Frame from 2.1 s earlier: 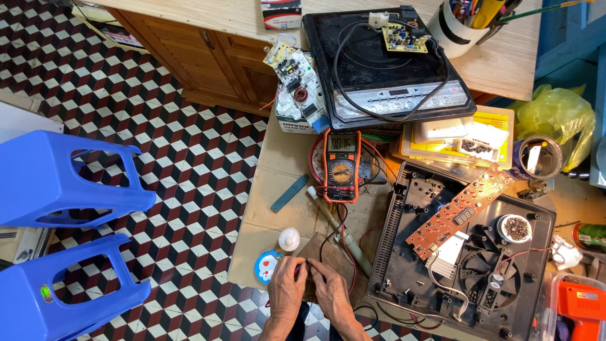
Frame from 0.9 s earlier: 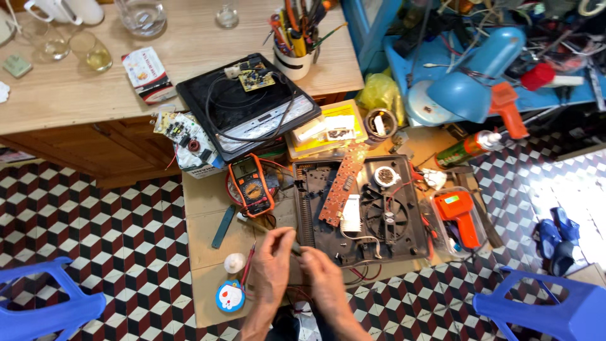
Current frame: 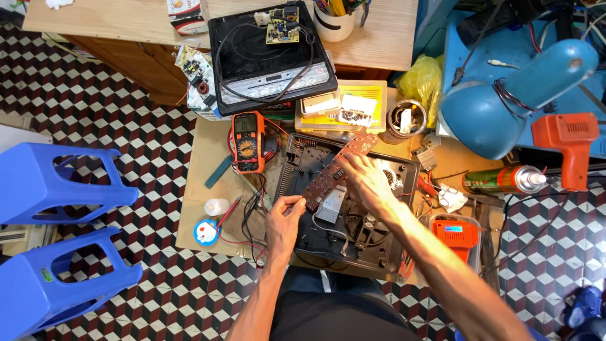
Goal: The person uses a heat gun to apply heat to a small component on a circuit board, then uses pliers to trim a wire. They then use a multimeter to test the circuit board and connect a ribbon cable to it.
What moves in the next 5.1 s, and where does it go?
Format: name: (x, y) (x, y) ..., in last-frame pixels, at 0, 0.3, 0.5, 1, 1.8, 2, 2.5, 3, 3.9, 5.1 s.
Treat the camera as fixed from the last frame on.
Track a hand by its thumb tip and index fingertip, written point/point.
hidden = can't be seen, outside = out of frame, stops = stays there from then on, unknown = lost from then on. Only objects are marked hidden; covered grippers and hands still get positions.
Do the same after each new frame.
long brown and green display circuit board with ribbon cable: (338, 170) (339, 170) (341, 174) (377, 183) (437, 208) (439, 211) (443, 207) (447, 205) (418, 209) (428, 217)
left hand: (303, 202)/(302, 198) (300, 197)/(300, 192) (301, 192)/(303, 188) (330, 162)/(333, 159) (406, 179)/(405, 169) (412, 177)/(410, 165) (421, 182)/(420, 169) (423, 180)/(417, 154) (392, 198)/(383, 178) (405, 203)/(396, 180)
right hand: (353, 181)/(338, 158) (349, 176)/(333, 157) (350, 176)/(336, 162) (378, 211)/(395, 190) (435, 196)/(428, 191) (440, 201)/(432, 194) (443, 198)/(434, 189) (449, 199)/(437, 189) (423, 219)/(413, 204) (429, 229)/(422, 216)

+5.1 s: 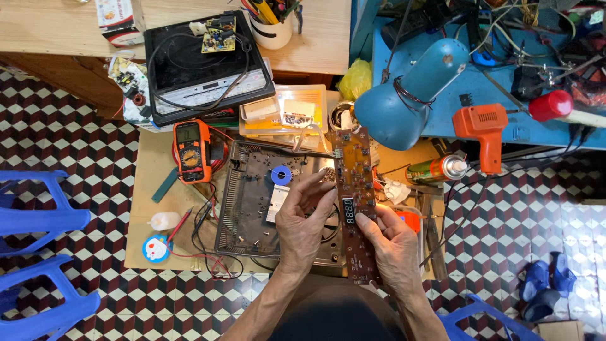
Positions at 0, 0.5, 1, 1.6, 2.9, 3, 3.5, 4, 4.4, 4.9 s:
long brown and green display circuit board with ribbon cable: (357, 207) (349, 208) (361, 208) (358, 201) (348, 178) stops
left hand: (334, 196)/(325, 175) (335, 195)/(326, 175) (328, 193)/(328, 183) (326, 189)/(323, 176) (318, 188)/(320, 177) (316, 188)/(319, 179) (316, 190)/(319, 179) (314, 189)/(317, 181) (318, 185)/(321, 177) (322, 182)/(327, 173)
right hand: (361, 218)/(357, 206) (354, 222)/(352, 212) (367, 204)/(353, 202) (359, 204)/(355, 201) (342, 208)/(368, 171) (342, 208)/(368, 170) (343, 211)/(367, 172) (345, 206)/(369, 169) stops

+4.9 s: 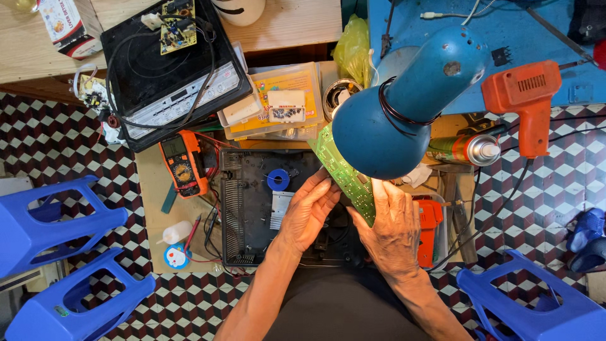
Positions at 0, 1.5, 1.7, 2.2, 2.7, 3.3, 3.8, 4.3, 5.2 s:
long brown and green display circuit board with ribbon cable: (348, 178) (364, 191) (364, 192) (360, 191) (375, 193) (376, 205) (394, 188) (389, 209) (398, 204)
left hand: (323, 183)/(330, 168) (339, 171)/(339, 163) (338, 172)/(338, 163) (334, 174)/(335, 165) (312, 208)/(313, 198) (340, 199)/(343, 174) (357, 197)/(357, 179) (353, 201)/(353, 184) (348, 184)/(345, 169)
right hand: (350, 210)/(374, 174) (355, 215)/(383, 175) (354, 215)/(383, 174) (353, 217)/(379, 173) (375, 213)/(372, 174) (390, 219)/(369, 183) (383, 214)/(391, 194) (402, 212)/(402, 189) (416, 214)/(396, 205)

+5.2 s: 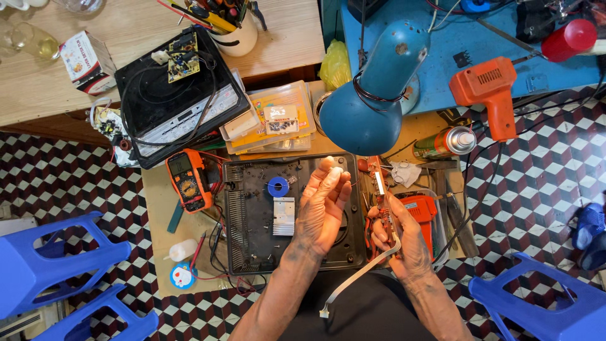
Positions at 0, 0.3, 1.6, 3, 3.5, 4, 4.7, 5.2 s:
long brown and green display circuit board with ribbon cable: (380, 194) (380, 194) (374, 197) (370, 198) (370, 205) (369, 203) (366, 199) (353, 197)
left hand: (333, 176)/(330, 165) (331, 176)/(328, 165) (350, 202)/(344, 186) (341, 203)/(335, 189) (335, 186)/(329, 172) (335, 187)/(329, 175) (351, 204)/(347, 191) (360, 214)/(355, 200)
right hand: (395, 199)/(378, 196) (397, 201)/(378, 193) (402, 197)/(368, 193) (393, 202)/(361, 199) (394, 208)/(362, 206) (393, 208)/(361, 207) (390, 207)/(362, 203) (375, 206)/(354, 202)

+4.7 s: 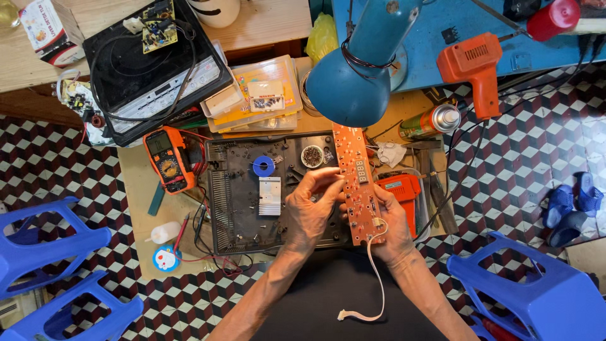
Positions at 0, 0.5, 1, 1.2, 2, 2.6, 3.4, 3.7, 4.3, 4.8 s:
long brown and green display circuit board with ribbon cable: (356, 180) (343, 178) (341, 180) (342, 179) (342, 180) (342, 180) (341, 179) (341, 180) (341, 180) (346, 182)
left hand: (341, 184)/(337, 171) (350, 194)/(345, 180) (347, 195)/(339, 178) (347, 196)/(341, 180) (347, 199)/(341, 180) (346, 199)/(342, 180) (347, 202)/(345, 182) (346, 201)/(346, 182) (348, 202)/(347, 181) (324, 183)/(319, 169)
right hand: (379, 187)/(351, 184) (365, 186)/(343, 183) (362, 191)/(344, 184) (363, 190)/(346, 185) (364, 192)/(346, 190) (364, 193)/(345, 189) (364, 193)/(345, 188) (363, 194)/(346, 188) (365, 195)/(346, 190) (369, 193)/(343, 184)

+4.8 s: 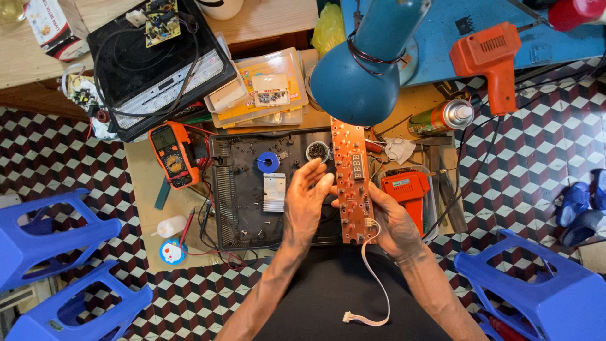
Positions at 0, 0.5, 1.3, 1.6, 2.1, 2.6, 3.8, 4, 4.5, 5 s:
long brown and green display circuit board with ribbon cable: (351, 176) (329, 165) (309, 136) (312, 140) (316, 146) stops
left hand: (330, 177)/(324, 162) (328, 170)/(337, 165) (319, 153)/(315, 139) (321, 156)/(313, 140) (325, 158)/(324, 147) (326, 160)/(325, 148) stops
right hand: (375, 188)/(349, 178) (367, 169)/(352, 168) (331, 151)/(336, 139) (331, 149)/(335, 138) (334, 149)/(338, 140) (334, 150)/(338, 140) (334, 151)/(339, 136) (332, 152)/(336, 137) stops

